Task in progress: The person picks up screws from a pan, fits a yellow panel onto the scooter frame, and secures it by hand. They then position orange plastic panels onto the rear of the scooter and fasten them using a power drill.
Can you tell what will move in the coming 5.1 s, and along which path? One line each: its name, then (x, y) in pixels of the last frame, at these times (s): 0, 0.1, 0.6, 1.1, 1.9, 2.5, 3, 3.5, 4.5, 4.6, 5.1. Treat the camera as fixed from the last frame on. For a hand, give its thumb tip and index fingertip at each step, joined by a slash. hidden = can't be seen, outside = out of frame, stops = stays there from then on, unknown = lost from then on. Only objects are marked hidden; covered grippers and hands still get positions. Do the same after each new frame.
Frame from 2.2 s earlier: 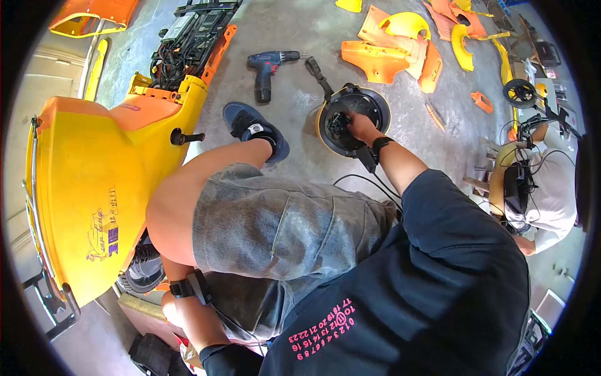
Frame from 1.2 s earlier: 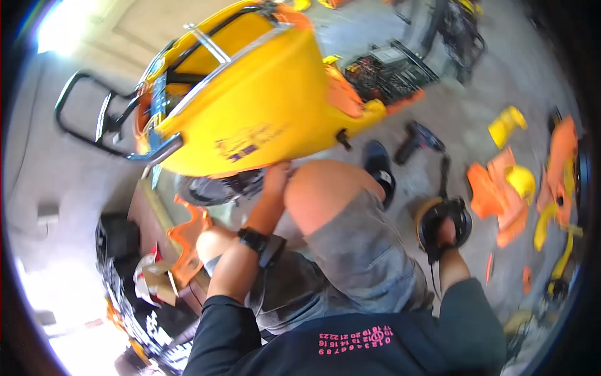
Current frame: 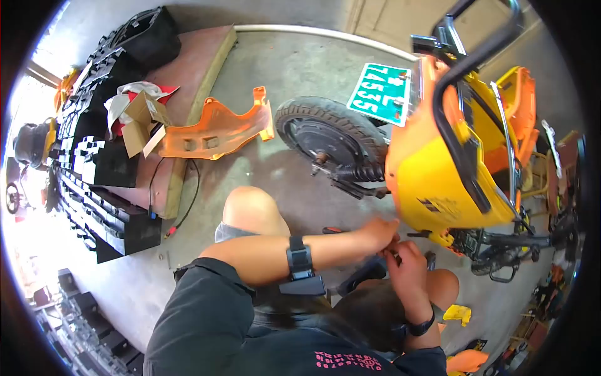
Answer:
left hand: (398, 221)/(398, 241) (393, 218)/(393, 239) (380, 228)/(382, 237) unknown
right hand: (390, 254)/(393, 248) (383, 243)/(386, 236) (376, 240)/(377, 236) unknown

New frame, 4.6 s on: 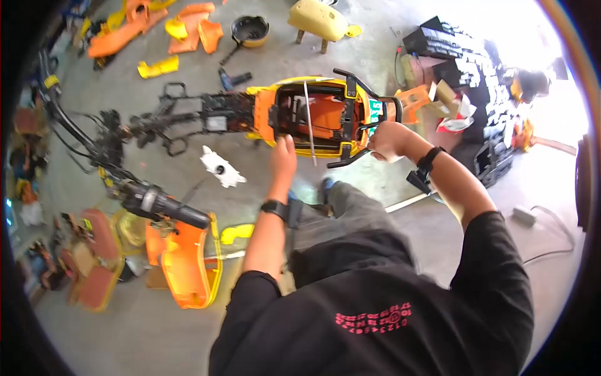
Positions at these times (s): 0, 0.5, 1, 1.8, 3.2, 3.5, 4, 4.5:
yellow scooter side panel: (308, 153) (308, 153) (308, 153) (308, 153) (327, 167) (326, 167) (303, 160) (302, 158)
left hand: (291, 138)/(289, 147) (296, 137)/(294, 142) (289, 144)/(291, 147) (294, 140)/(289, 142) (337, 150)/(341, 156) (345, 144)/(345, 141) (359, 151)/(340, 141) (359, 149)/(340, 143)
right hand: (376, 153)/(382, 149) (369, 133)/(372, 131) (372, 141)/(373, 139) (354, 161)/(375, 149) (341, 160)/(366, 149) stops

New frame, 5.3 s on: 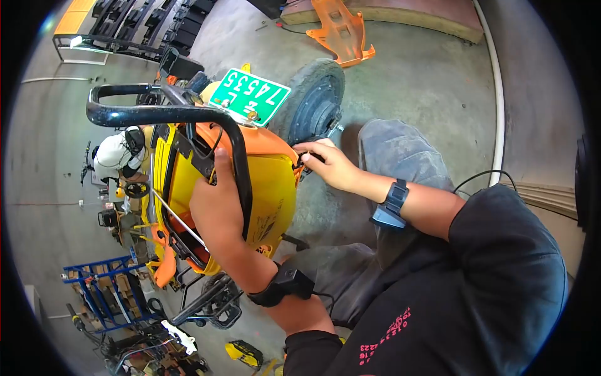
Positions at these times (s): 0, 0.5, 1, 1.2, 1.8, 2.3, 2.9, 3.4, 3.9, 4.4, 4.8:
yellow scooter side panel: (271, 199) (275, 199) (275, 195) (277, 192) (272, 197) (265, 198) (267, 201) (231, 257) (238, 249) (232, 256) (220, 260)
right hand: (305, 159)/(299, 149) (283, 140)/(276, 155) (284, 134)/(280, 154) (283, 135)/(280, 152) (281, 180)/(270, 150) (276, 205)/(292, 142) (278, 204)/(283, 144) (269, 203)/(261, 142) (271, 198)/(257, 145) (249, 150)/(245, 131) (250, 206)/(242, 198)

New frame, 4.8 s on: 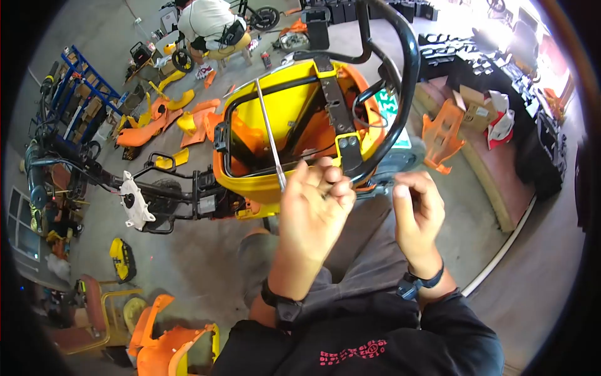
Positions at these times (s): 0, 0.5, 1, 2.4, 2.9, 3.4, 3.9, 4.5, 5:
yellow scooter side panel: (259, 193) (259, 193) (259, 193) (252, 185) (255, 182) (261, 175) (263, 173) (255, 179) (254, 186)
small dark screws: (327, 192) (336, 225) (354, 210) hidden hidden hidden hidden hidden hidden
left hand: (296, 162)/(322, 160) (298, 194)/(342, 170) (318, 175)/(373, 162) (370, 129)/(321, 111) (374, 135)/(328, 121) (374, 134)/(333, 133) (371, 134)/(336, 134) (370, 136)/(335, 133) (377, 135)/(333, 132)
right hand: (395, 186)/(398, 178) (349, 232)/(344, 216) (365, 221)/(360, 205) (377, 121)/(381, 120) (384, 144)/(378, 131) (375, 122)/(370, 102) (374, 127)/(367, 112) (370, 125)/(361, 122) (366, 124)/(362, 125)

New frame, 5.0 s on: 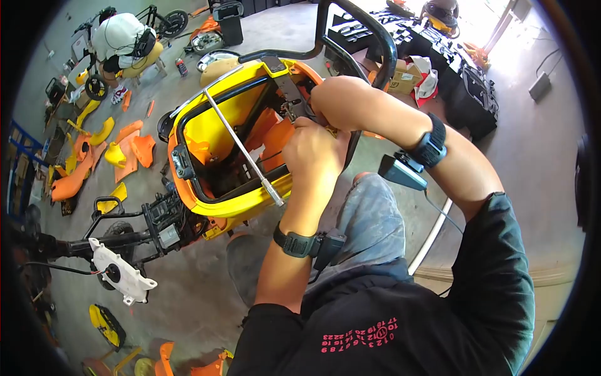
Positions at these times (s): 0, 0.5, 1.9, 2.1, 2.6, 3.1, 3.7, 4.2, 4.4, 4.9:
yellow scooter side panel: (247, 206) (245, 204) (244, 204) (247, 205) (246, 205) (244, 206) (245, 206) (327, 168) (316, 173) (316, 173)
left hand: (348, 126)/(302, 131) (346, 123)/(303, 131) (348, 124)/(320, 134) (350, 123)/(309, 135) (351, 127)/(315, 135) (354, 125)/(306, 134) (351, 127)/(317, 125) (345, 125)/(306, 130) (346, 119)/(296, 108) (342, 127)/(316, 131)
right hand: (336, 118)/(332, 120) (330, 120)/(329, 117) (335, 123)/(334, 121) (331, 122)/(331, 122) (326, 122)/(322, 124) (333, 121)/(330, 121) (326, 131)/(325, 130) (309, 216)/(311, 215) (282, 209)/(282, 201) (275, 205)/(268, 188)

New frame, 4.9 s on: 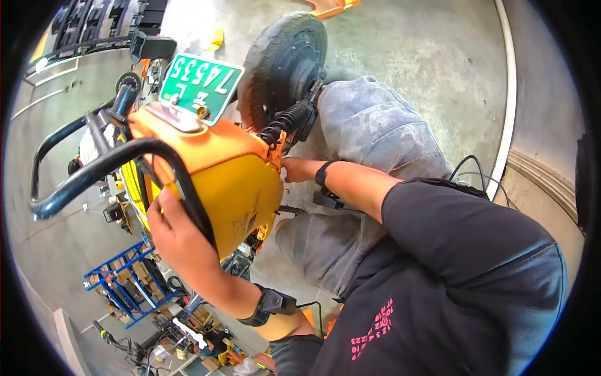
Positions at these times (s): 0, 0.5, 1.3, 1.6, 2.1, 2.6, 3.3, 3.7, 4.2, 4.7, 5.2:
left hand: (162, 193)/(170, 198) (158, 199)/(166, 198) (152, 202)/(158, 200) (153, 197)/(159, 195) (154, 200)/(160, 198) (157, 211)/(165, 206) stops
right hand: (288, 180)/(271, 169) (289, 183)/(276, 175) (289, 188)/(276, 177) (288, 191)/(272, 180) (290, 190)/(273, 180) (290, 190)/(274, 181) (289, 191)/(272, 183) (285, 189)/(272, 182) (286, 192)/(272, 181) (286, 193)/(274, 178) (287, 192)/(280, 175)

